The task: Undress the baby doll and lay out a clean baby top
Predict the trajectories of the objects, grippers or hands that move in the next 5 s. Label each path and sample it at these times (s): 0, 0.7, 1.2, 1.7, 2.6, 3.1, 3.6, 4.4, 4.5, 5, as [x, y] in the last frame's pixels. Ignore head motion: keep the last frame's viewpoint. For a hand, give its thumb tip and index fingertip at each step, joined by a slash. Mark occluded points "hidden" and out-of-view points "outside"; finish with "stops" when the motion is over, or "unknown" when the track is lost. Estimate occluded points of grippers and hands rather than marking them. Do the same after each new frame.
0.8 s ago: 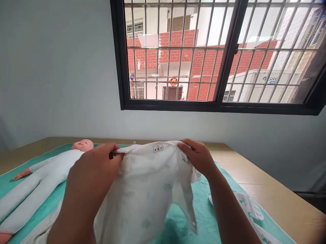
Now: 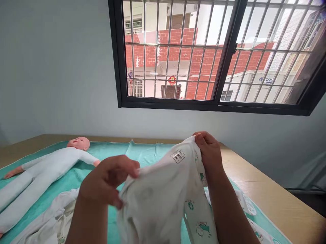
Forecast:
white baby top with teal print: [166, 197] [157, 159] [165, 205] [165, 162] [156, 182] [154, 177] [153, 181] [153, 184] stops
left hand: [130, 181]/[128, 168] [126, 146]/[126, 139] [131, 179]/[130, 176] [137, 150]/[138, 135] [145, 160]/[147, 155] [136, 189]/[138, 193] [134, 192]/[130, 203] [100, 177]/[103, 171] [108, 176]/[109, 168] [131, 205]/[143, 202]
right hand: [196, 134]/[194, 141] [187, 136]/[187, 142] [201, 137]/[203, 141] [190, 134]/[190, 140] [167, 154]/[166, 149] [163, 204]/[160, 199] [165, 204]/[165, 208] [192, 173]/[197, 179] [191, 175]/[194, 178] [184, 180]/[183, 182]

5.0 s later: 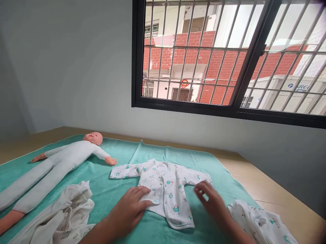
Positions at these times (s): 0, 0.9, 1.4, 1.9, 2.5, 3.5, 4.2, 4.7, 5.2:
white baby top with teal print: [164, 189] [162, 192] [163, 194] [163, 194] [162, 193] [161, 192] [162, 195] [160, 197] [164, 196]
left hand: [139, 209]/[152, 207] [145, 210]/[142, 219] [147, 212]/[146, 218] [152, 218]/[155, 215] [157, 242]/[167, 226] [154, 177]/[154, 169] [160, 184]/[164, 180] [162, 186]/[165, 176] [163, 175]/[163, 169]
right hand: [197, 190]/[196, 192] [183, 218]/[192, 223] [177, 225]/[186, 231] [177, 221]/[185, 230] [176, 221]/[186, 230] [175, 176]/[173, 181] [192, 168]/[190, 172] [167, 187]/[171, 191] [211, 209]/[212, 215]

